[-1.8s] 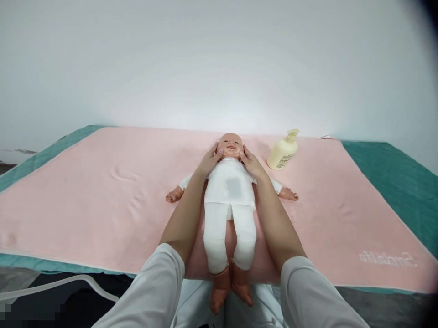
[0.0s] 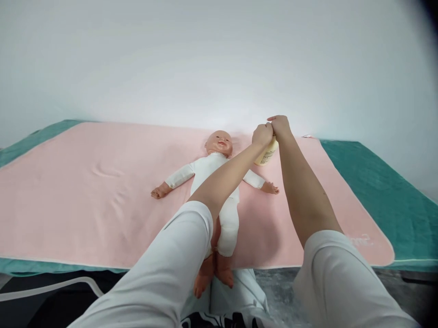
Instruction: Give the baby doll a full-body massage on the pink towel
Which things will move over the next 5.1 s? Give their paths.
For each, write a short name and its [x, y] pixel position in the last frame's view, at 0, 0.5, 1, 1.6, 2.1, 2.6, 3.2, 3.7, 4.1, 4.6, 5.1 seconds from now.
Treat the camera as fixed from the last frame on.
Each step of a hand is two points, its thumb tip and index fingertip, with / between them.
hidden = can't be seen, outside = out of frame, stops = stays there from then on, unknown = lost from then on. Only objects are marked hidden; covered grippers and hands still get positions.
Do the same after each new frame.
left hand: [270, 121]/[275, 133] [268, 121]/[273, 135] [266, 122]/[269, 133] [245, 139]/[249, 154] [223, 154]/[221, 133] [220, 156]/[237, 153] [216, 184]/[215, 194] [223, 185]/[217, 196] [226, 192]/[231, 196] [220, 177]/[224, 168] [207, 167]/[209, 158]
right hand: [270, 122]/[266, 120] [268, 127]/[262, 124] [269, 124]/[264, 121] [251, 131]/[239, 122] [205, 150]/[208, 133] [233, 158]/[214, 145] [215, 181]/[208, 170] [224, 173]/[226, 161] [228, 173]/[228, 163] [231, 173]/[231, 163] [231, 175]/[232, 164]

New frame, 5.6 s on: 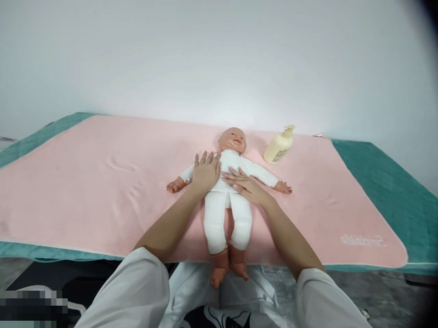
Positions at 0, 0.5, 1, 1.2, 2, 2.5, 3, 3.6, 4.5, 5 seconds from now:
left hand: [220, 163]/[219, 154] [220, 163]/[220, 154] [231, 171]/[235, 163] [239, 192]/[243, 196] [232, 173]/[234, 161] [218, 162]/[222, 155] [219, 163]/[222, 155] [220, 163]/[224, 155] [238, 187]/[244, 188] [223, 164]/[224, 154]
right hand: [232, 186]/[220, 180] [236, 171]/[233, 159] unknown

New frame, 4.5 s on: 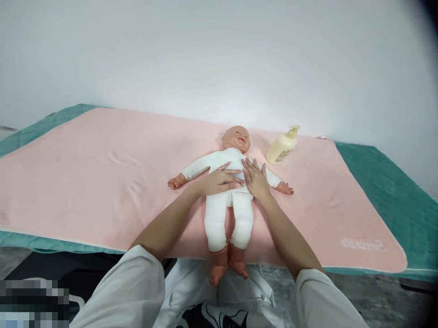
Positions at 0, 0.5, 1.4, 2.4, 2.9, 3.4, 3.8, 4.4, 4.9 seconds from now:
left hand: [240, 185]/[246, 187] [225, 162]/[227, 152] [221, 161]/[224, 152] [222, 162]/[225, 152] [222, 162]/[225, 152] [216, 159]/[212, 146] [174, 161]/[179, 157] [179, 183]/[174, 183] [178, 178]/[169, 172]
right hand: [244, 169]/[241, 160] [245, 170]/[241, 160] [235, 186]/[222, 182] [240, 168]/[239, 158] [239, 168]/[239, 158] [247, 168]/[245, 159] [286, 180]/[280, 174] [287, 192]/[289, 190] [292, 183]/[297, 179]

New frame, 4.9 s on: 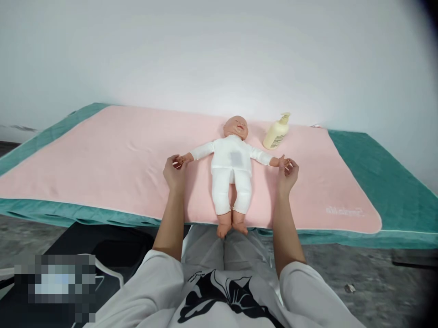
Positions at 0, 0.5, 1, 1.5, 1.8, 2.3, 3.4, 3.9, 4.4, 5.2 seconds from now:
left hand: [187, 161]/[179, 156] [229, 157]/[228, 151] [232, 163]/[238, 161] [227, 162]/[232, 158] [208, 152]/[205, 143] [178, 152]/[177, 151] [220, 156]/[218, 151] [230, 164]/[236, 164] [226, 162]/[231, 160] [183, 151]/[181, 153]
right hand: [283, 162]/[288, 160] [250, 164]/[249, 156] [240, 170]/[238, 164] [242, 169]/[240, 162] [269, 159]/[273, 150] [285, 161]/[287, 163] [252, 165]/[252, 159] [242, 172]/[237, 168] [246, 170]/[242, 165] [285, 166]/[284, 161]

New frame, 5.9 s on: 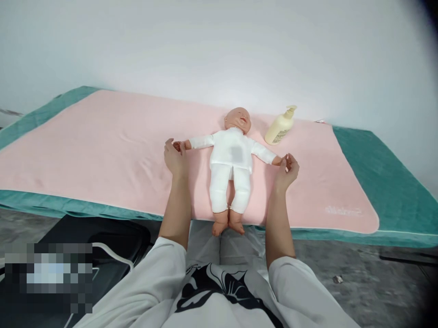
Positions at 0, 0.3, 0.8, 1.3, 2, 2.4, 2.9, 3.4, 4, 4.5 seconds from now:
right hand: [286, 160]/[290, 155] [270, 160]/[283, 151] [243, 167]/[240, 161] [242, 168]/[236, 163] [276, 158]/[285, 150] [286, 160]/[290, 158] [285, 159]/[286, 161] [271, 160]/[279, 152] [244, 167]/[241, 161] [243, 167]/[237, 162]

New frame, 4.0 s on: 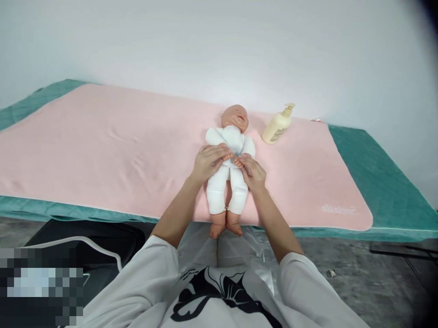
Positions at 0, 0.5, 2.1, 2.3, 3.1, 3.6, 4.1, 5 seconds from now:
left hand: [225, 156]/[230, 152] [224, 157]/[232, 156] [179, 141]/[160, 133] [183, 140]/[170, 130] [224, 157]/[232, 153] [216, 153]/[218, 147] [179, 146]/[168, 135] unknown
right hand: [241, 166]/[238, 161] [240, 166]/[235, 162] [284, 158]/[289, 155] [282, 156]/[290, 150] [238, 168]/[234, 162] [254, 162]/[255, 155] [285, 158]/[291, 156] [281, 158]/[286, 155]

